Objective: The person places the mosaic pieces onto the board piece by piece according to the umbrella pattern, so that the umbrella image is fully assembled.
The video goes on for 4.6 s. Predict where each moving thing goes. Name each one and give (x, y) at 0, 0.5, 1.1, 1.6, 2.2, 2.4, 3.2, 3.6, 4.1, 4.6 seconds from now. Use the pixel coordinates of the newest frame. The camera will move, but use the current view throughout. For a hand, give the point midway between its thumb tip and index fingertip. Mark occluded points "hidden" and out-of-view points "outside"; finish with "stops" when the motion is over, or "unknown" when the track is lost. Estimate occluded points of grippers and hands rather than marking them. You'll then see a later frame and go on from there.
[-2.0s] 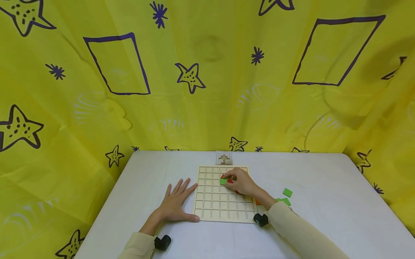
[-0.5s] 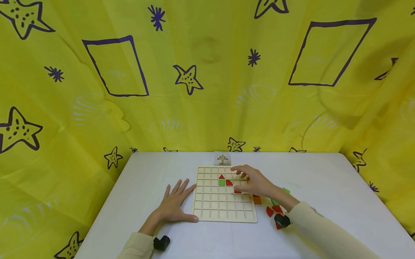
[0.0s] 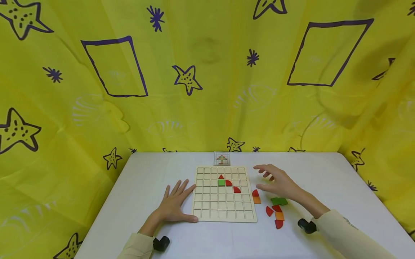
green square tile: (285, 191) (285, 191) (285, 191) (285, 191) (284, 191) (284, 191) (284, 186) (279, 181) (270, 181) (255, 179)
right hand: (258, 178) (282, 180) (287, 189) (288, 192) (289, 193) (289, 193) (288, 188) (284, 183) (275, 182) (260, 180)

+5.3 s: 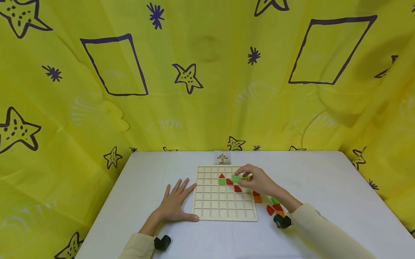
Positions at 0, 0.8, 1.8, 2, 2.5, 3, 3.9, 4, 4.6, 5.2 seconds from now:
green square tile: (235, 178) (224, 183) (222, 188) stops
right hand: (240, 180) (229, 185) (227, 189) (227, 189) (226, 189) (227, 187) (256, 186) (263, 185) (289, 190) (287, 197)

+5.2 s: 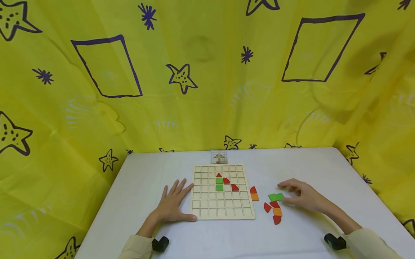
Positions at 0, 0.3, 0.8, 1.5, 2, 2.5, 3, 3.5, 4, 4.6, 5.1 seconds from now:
green square tile: (279, 196) (279, 196) (280, 196) (280, 196) (280, 195) (281, 189) (280, 178) (276, 177) (260, 178) (238, 180) (229, 182)
right hand: (283, 194) (284, 196) (285, 197) (285, 197) (285, 195) (286, 190) (285, 180) (282, 178) (265, 179) (243, 181) (233, 184)

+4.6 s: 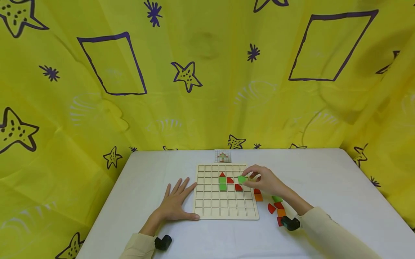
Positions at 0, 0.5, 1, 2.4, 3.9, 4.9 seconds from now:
green square tile: (242, 180) (232, 182) (231, 186) stops
right hand: (247, 181) (237, 184) (235, 187) (234, 188) (273, 186) (283, 196)

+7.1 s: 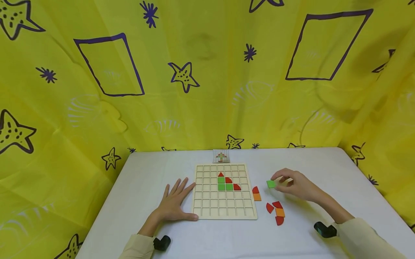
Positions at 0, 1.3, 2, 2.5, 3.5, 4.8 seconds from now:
green square tile: (272, 184) (220, 177) (213, 183) (214, 187) stops
right hand: (277, 186) (225, 179) (218, 185) (218, 188) (218, 185) (245, 183)

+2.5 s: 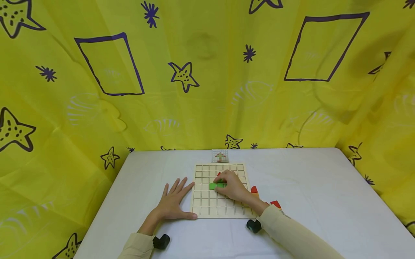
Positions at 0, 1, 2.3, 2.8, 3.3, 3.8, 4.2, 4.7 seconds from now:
right hand: (217, 187) (217, 185) (244, 183) (256, 186) (258, 190) stops

